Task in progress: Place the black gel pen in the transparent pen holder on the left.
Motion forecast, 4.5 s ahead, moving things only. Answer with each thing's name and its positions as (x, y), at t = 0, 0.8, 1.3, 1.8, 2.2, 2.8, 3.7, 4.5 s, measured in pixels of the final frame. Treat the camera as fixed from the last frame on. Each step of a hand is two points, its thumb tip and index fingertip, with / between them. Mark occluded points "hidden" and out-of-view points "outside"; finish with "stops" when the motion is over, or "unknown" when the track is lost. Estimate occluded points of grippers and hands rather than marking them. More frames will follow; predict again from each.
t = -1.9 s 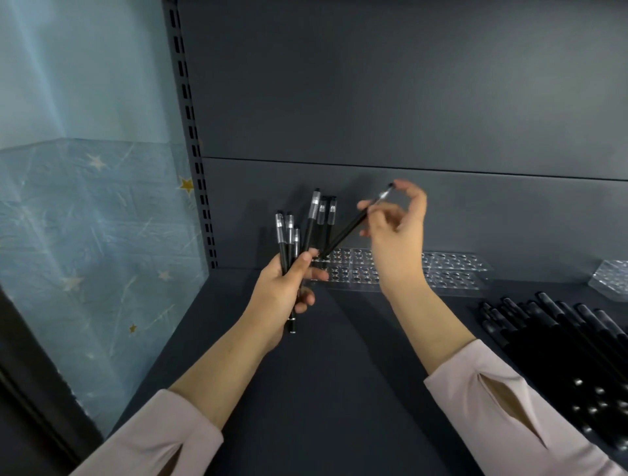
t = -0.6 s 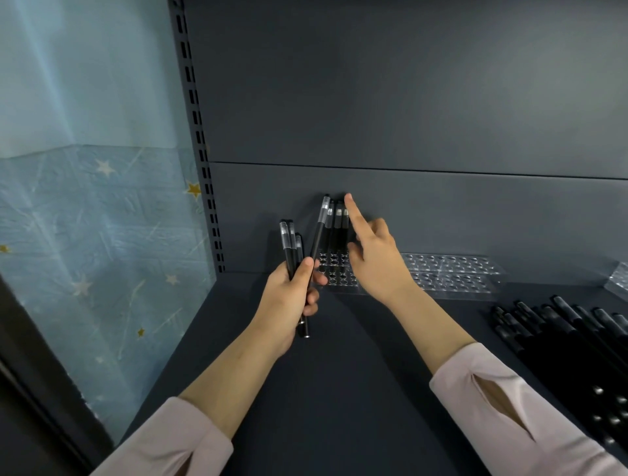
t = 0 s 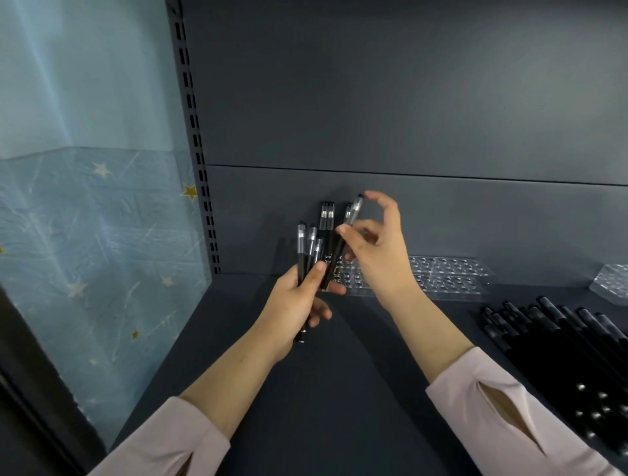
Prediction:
bunch of black gel pens: (305, 275) (296, 278) (299, 277) (312, 271) (300, 264) (300, 266) (321, 262) hidden
black gel pen: (341, 240) (355, 227) (351, 228) stops
black gel pen: hidden hidden hidden (326, 254) (351, 239) (375, 230) (369, 227) (369, 227)
black gel pen: hidden hidden hidden hidden hidden hidden (333, 248) (391, 229)
left hand: (322, 260)/(331, 264) (302, 265)/(306, 273) (306, 274)/(309, 271) (321, 265)/(329, 267) (308, 258)/(316, 262) (307, 264)/(317, 267) (326, 266)/(339, 269) (318, 274)/(323, 272)
right hand: (342, 225)/(364, 194) (359, 222)/(369, 193) (351, 238)/(359, 206) (341, 239)/(337, 236) (379, 215)/(390, 203) (379, 202)/(391, 203) (335, 241)/(343, 231) (400, 223)/(412, 198)

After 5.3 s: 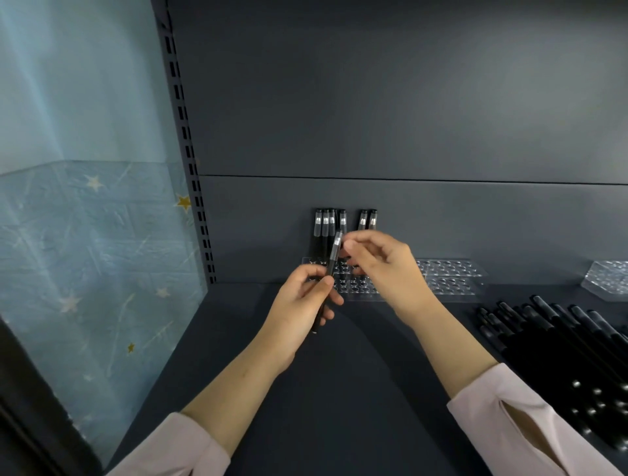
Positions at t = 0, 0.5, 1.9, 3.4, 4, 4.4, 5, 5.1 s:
black gel pen: (328, 277) (405, 228) (374, 235) stops
bunch of black gel pens: hidden hidden hidden (514, 364) (519, 367) (516, 355) (411, 310) (379, 299)
black gel pen: hidden hidden hidden hidden hidden hidden (486, 254) (480, 232)
left hand: (328, 275)/(331, 270) (356, 286)/(351, 259) (354, 292)/(356, 254) (559, 350)/(483, 316) (571, 353)/(510, 325) (559, 343)/(527, 338) (446, 283)/(437, 292) (410, 272)/(407, 275)
right hand: (346, 244)/(341, 241) (427, 212)/(438, 197) (399, 247)/(404, 226) (572, 296)/(562, 301) (573, 296)/(564, 301) (591, 289)/(578, 292) (505, 231)/(531, 214) (505, 216)/(533, 195)

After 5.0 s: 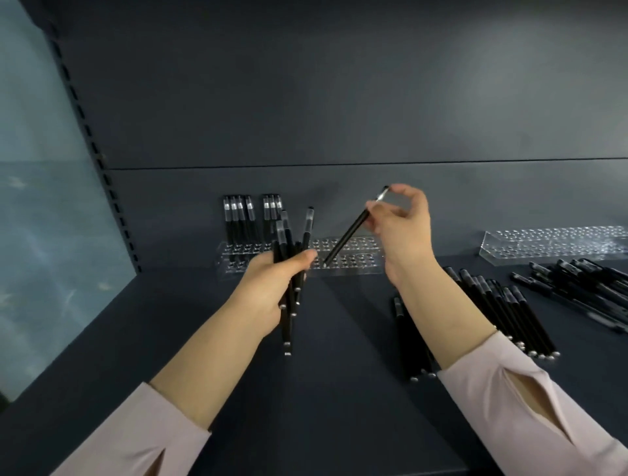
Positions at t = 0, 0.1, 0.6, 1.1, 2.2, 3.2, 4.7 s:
bunch of black gel pens: (289, 277) (265, 270) (240, 266) (238, 266) (244, 269) (242, 272) (246, 276)
black gel pen: (356, 225) (350, 206) (304, 206) (292, 219) (282, 218) stops
black gel pen: hidden hidden hidden hidden (292, 209) (264, 214) (264, 214)
left hand: (317, 252)/(314, 260) (288, 244)/(291, 248) (254, 241)/(255, 240) (253, 245)/(255, 240) (257, 247)/(260, 245) (257, 248)/(261, 247) (266, 250)/(273, 251)
right hand: (371, 204)/(389, 188) (369, 191)/(385, 171) (313, 192)/(313, 169) (301, 211)/(291, 192) (318, 195)/(317, 175) (297, 199)/(304, 189) (272, 214)/(279, 205)

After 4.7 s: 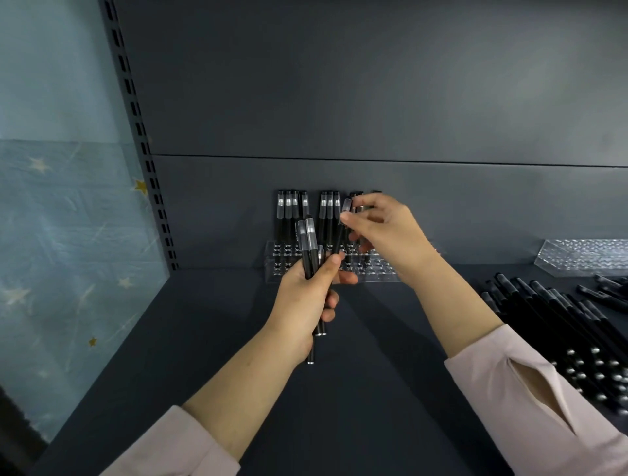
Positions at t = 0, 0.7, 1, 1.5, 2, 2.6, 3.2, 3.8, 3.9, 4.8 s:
bunch of black gel pens: (313, 282) (324, 287) (325, 288) (324, 278) (318, 280) (322, 283) (325, 278) (329, 270) (330, 270) hidden
black gel pen: (341, 236) (403, 210) (390, 214) (384, 219) stops
black gel pen: hidden hidden hidden (334, 251) (375, 221) (405, 215) (392, 217) hidden hidden (390, 218)
black gel pen: hidden hidden hidden hidden hidden hidden hidden (348, 256) (354, 253) (432, 207)
left hand: (337, 254)/(342, 255) (346, 263)/(341, 269) (342, 250)/(341, 268) (334, 257)/(340, 258) (331, 252)/(339, 253) (329, 262)/(340, 267) (331, 262)/(344, 268) (337, 260)/(349, 269) stops
right hand: (342, 213)/(348, 203) (421, 195)/(427, 174) (403, 205)/(399, 179) (389, 197)/(382, 187) (403, 191)/(411, 181) (422, 197)/(421, 178) (394, 221)/(400, 178) (358, 225)/(361, 212) (371, 219)/(375, 209) (457, 188)/(459, 172)

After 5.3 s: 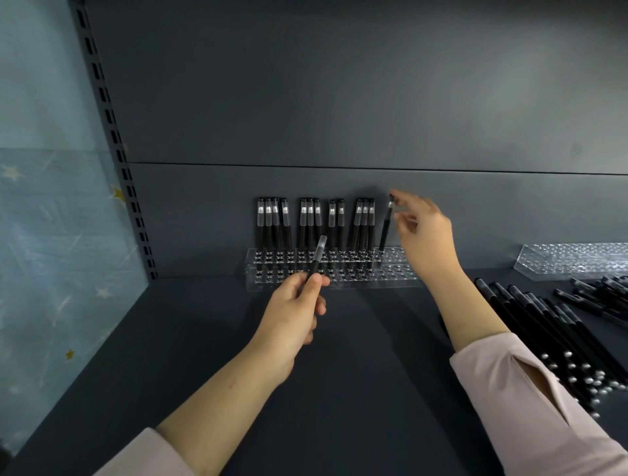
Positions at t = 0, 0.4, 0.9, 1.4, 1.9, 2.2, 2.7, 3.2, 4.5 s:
black gel pen: (313, 270) (315, 265) (363, 232) (417, 219) (395, 226) stops
bunch of black gel pens: hidden hidden hidden hidden hidden hidden (477, 350) (483, 332) (403, 299)
left hand: (315, 274)/(329, 281) (317, 271)/(331, 275) (346, 265)/(346, 254) (352, 279)/(341, 251) (351, 277)/(341, 249) (392, 297)/(378, 273) (527, 321)/(437, 316) (516, 318)/(450, 306) (425, 252)/(424, 254)
right hand: (403, 215)/(393, 191) (369, 209)/(361, 205) (380, 207)/(385, 196) (436, 197)/(440, 186) (399, 222)/(404, 191) (432, 231)/(429, 222) (502, 253)/(494, 257) (507, 257)/(499, 263) (472, 219)/(476, 210)

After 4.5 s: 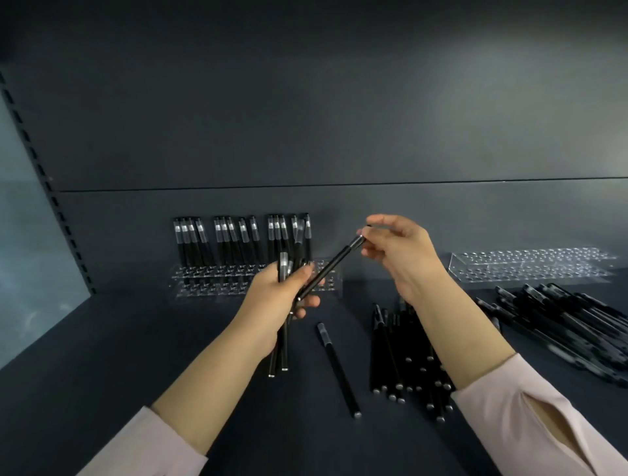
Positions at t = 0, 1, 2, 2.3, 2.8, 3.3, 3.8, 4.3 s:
bunch of black gel pens: (284, 309) (269, 310) (269, 306) (270, 308) (264, 312) (260, 308) (257, 308) (211, 312)
black gel pen: (331, 266) (322, 233) (315, 233) stops
black gel pen: hidden hidden (282, 284) (284, 287) (339, 232) (331, 232) (324, 237) hidden
black gel pen: hidden (276, 260) (275, 253) (273, 255) (265, 263) (252, 262) (260, 260) (243, 255)
left hand: (309, 264)/(313, 266) (286, 265)/(291, 269) (287, 261)/(299, 263) (287, 261)/(300, 265) (275, 268)/(280, 277) (268, 267)/(263, 277) (263, 265)/(267, 269) (239, 256)/(248, 265)
right hand: (363, 230)/(366, 222) (340, 205)/(329, 196) (291, 249)/(287, 245) (293, 256)/(290, 256) (366, 195)/(370, 203) (344, 194)/(351, 204) (325, 229)/(324, 206) (264, 221)/(258, 215)

